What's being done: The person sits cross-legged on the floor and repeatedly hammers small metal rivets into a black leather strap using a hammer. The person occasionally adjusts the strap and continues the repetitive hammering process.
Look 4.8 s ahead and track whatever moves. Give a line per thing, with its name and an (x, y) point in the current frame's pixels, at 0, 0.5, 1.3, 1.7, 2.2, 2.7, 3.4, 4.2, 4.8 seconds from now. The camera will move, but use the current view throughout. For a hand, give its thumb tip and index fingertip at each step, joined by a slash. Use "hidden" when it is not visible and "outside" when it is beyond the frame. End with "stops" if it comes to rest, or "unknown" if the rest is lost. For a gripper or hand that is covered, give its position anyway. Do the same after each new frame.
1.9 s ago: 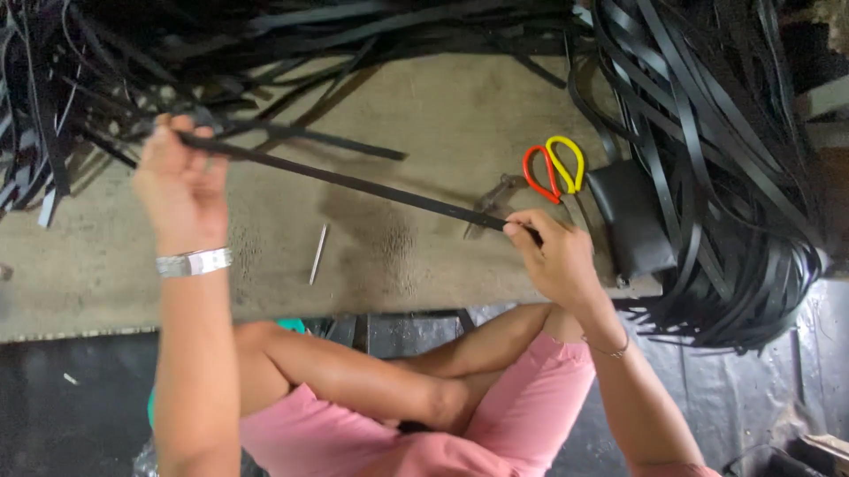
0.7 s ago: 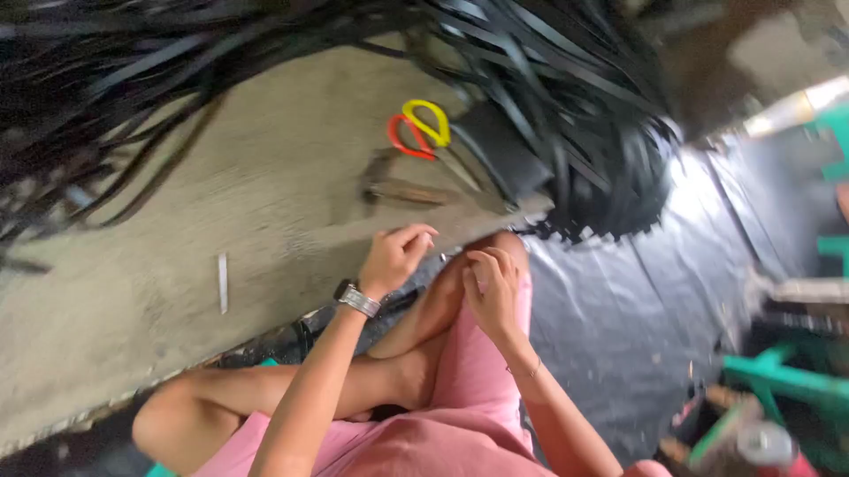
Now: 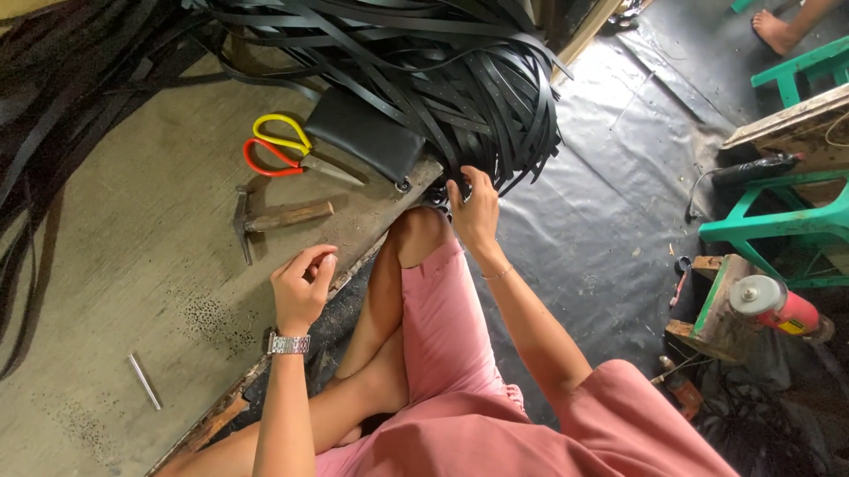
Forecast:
black leather strap: hidden (401, 204) (201, 265) (121, 261) (109, 268) (122, 269) (131, 272) (140, 280) (141, 277)
thin metal punch: (145, 382) (145, 382) (145, 382) (145, 382) (145, 382) (137, 363) (160, 359) (189, 323) (196, 317)
left hand: (330, 258)/(335, 252) (332, 267)/(339, 264) (252, 380)/(271, 372) (246, 378)/(268, 390) (238, 356)/(268, 378) (145, 365)/(133, 374) (154, 357)/(156, 352) (174, 324)/(173, 315) (198, 321)/(206, 316)
right hand: (453, 183)/(463, 169) (413, 236)/(414, 244) (184, 243)/(181, 250) (137, 268)/(148, 248) (217, 353)/(187, 332) (229, 356)/(195, 322) (236, 364)/(196, 318) stops

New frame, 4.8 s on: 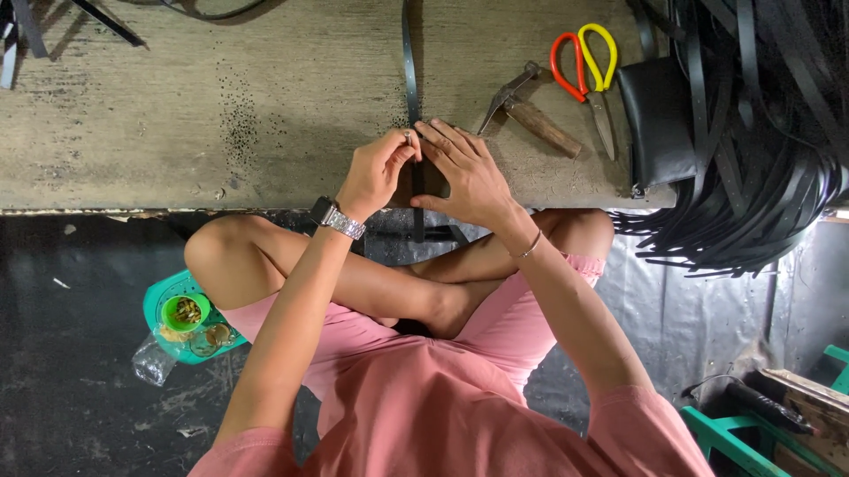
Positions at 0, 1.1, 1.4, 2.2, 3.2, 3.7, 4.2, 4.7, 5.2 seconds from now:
black leather strap: (410, 66) (404, 45) (404, 45) (404, 45) (406, 47) (398, 55) stops
wooden-handled hammer: (531, 119) (443, 171) (534, 149) (523, 133) (523, 133) (523, 133) (523, 133) (523, 133) (504, 143)
thin metal punch: (410, 140) (401, 185) (408, 175) (413, 167) (386, 149) (389, 155) (395, 158) (403, 159) (406, 169)
left hand: (413, 146)/(418, 147) (419, 162)/(422, 167) (423, 162)/(424, 166) (426, 161)/(423, 163) (393, 140)/(395, 137) (393, 146)/(397, 143) (403, 152)/(406, 152) (414, 155)/(411, 159) (418, 158)/(413, 163)
right hand: (405, 203)/(416, 141) (453, 196)/(479, 188) (460, 196)/(490, 192) (476, 150)/(491, 133) (415, 186)/(420, 146) (409, 206)/(420, 165) (406, 207)/(422, 164) (426, 188)/(437, 147) (499, 151)/(523, 142)

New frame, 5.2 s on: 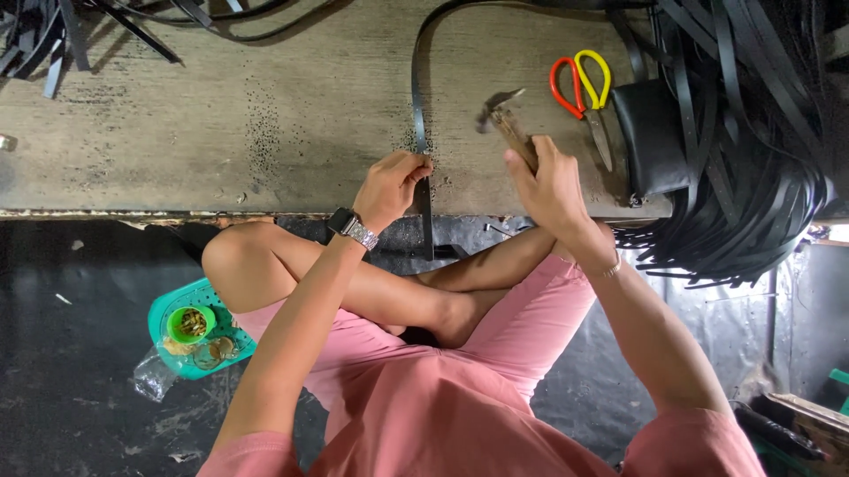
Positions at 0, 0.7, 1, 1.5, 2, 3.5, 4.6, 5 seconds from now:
wooden-handled hammer: (516, 138) (562, 145) (483, 163) (528, 124) (528, 124) (528, 124) (466, 168) (577, 151)
thin metal punch: (426, 163) (427, 164) (431, 154) (429, 165) (394, 143) (421, 158) (431, 163) (436, 164)
left hand: (430, 165)/(425, 170) (429, 170)/(424, 175) (427, 170)/(424, 175) (433, 173)/(428, 175) (397, 134)/(401, 147) (431, 160)/(424, 168) (436, 170)/(431, 178) (432, 171)/(430, 181)
right hand: (506, 157)/(528, 151) (493, 180)/(523, 172) (479, 199)/(501, 200) (484, 159)/(493, 134) (422, 191)/(429, 173) (423, 212)/(433, 170) (467, 203)/(493, 197) (503, 188)/(535, 185)

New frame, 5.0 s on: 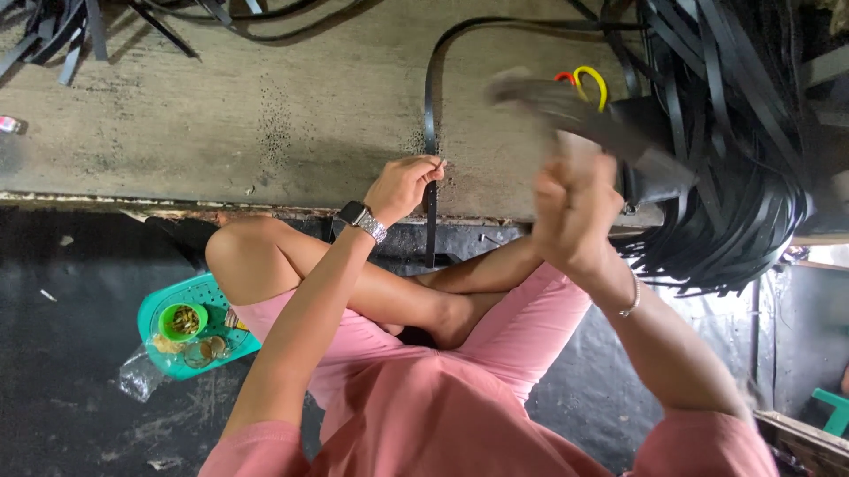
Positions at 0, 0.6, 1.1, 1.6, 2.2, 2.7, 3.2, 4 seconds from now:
wooden-handled hammer: (578, 148) (531, 132) (535, 121) stops
thin metal punch: (440, 164) (440, 166) (433, 166) (398, 142) (424, 160) (426, 160) (427, 161) (429, 166)
left hand: (437, 171)/(434, 181) (441, 173)/(438, 178) (440, 168)/(432, 170) (402, 137)/(400, 145) (434, 162)/(432, 163) (432, 162)/(431, 163) (435, 165)/(435, 167) (439, 172)/(438, 179)
right hand: (507, 185)/(536, 184) (527, 156)/(543, 149) (430, 191)/(446, 174) (427, 203)/(437, 182) (430, 216)/(436, 174) (428, 215)/(445, 182) (430, 215)/(439, 175) (500, 158)/(507, 139)

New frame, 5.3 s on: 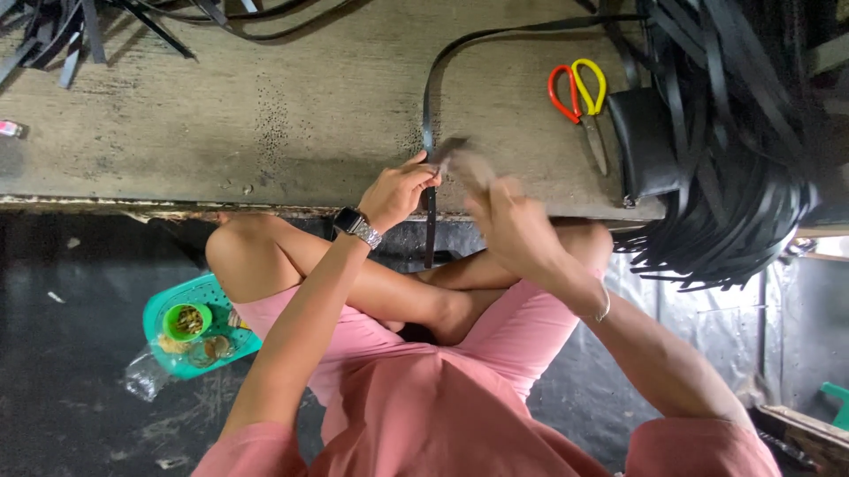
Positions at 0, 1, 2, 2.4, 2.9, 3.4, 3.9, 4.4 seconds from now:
wooden-handled hammer: (472, 172) (519, 134) (519, 134) (519, 134) (519, 134) (509, 137) (468, 176) (468, 174)
thin metal punch: (434, 171) (407, 146) (421, 155) (423, 155) (429, 159) (432, 161) (434, 167) (438, 167)
left hand: (431, 180)/(437, 182) (418, 153)/(419, 160) (430, 161)/(430, 162) (431, 160)/(430, 163) (433, 165)/(432, 168) (436, 169)/(434, 175) (438, 173)/(435, 176) (440, 172)/(442, 180)
right hand: (480, 209)/(501, 207) (428, 193)/(435, 168) (425, 208)/(435, 163) (425, 207)/(438, 166) (427, 208)/(440, 167) (509, 149)/(537, 151) (472, 191)/(501, 199) (464, 194)/(495, 198)

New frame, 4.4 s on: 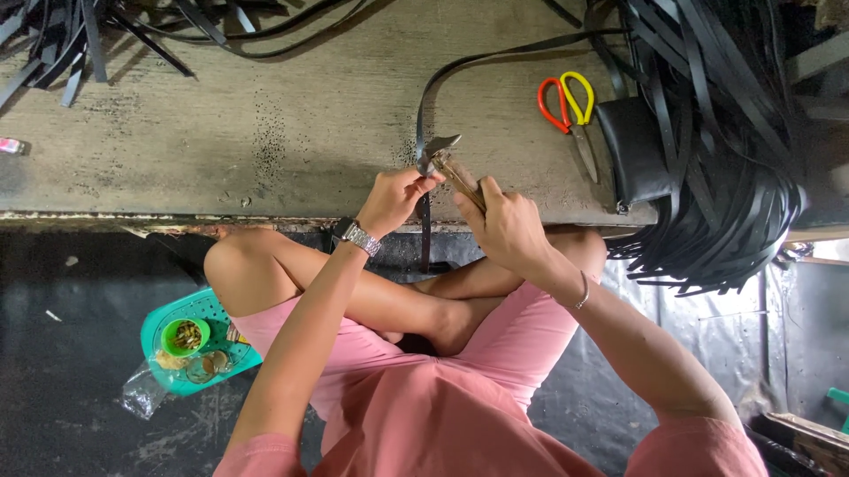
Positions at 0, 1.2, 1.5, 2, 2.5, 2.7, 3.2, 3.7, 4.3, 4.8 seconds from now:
wooden-handled hammer: (459, 180) (506, 166) (497, 143) (502, 148) stops
thin metal punch: (430, 175) (431, 185) (431, 177) (427, 172) (399, 157) (405, 161) (405, 159) (408, 162) (412, 164) (417, 167)
left hand: (432, 179)/(434, 187) (435, 183)/(437, 186) (437, 184)/(435, 185) (433, 175)/(430, 182) (406, 152)/(412, 158) (412, 156)/(418, 161) (411, 156)/(418, 160) (420, 162)/(422, 165) (424, 166)/(425, 172) (427, 168)/(430, 176)
right hand: (456, 199)/(486, 204) (494, 190)/(514, 203) (494, 163)/(508, 155) (427, 197)/(435, 181) (424, 197)/(426, 163) (424, 201)/(426, 169) (421, 206)/(423, 173) (418, 211)/(427, 182) (418, 212)/(430, 179) (419, 214)/(431, 175)

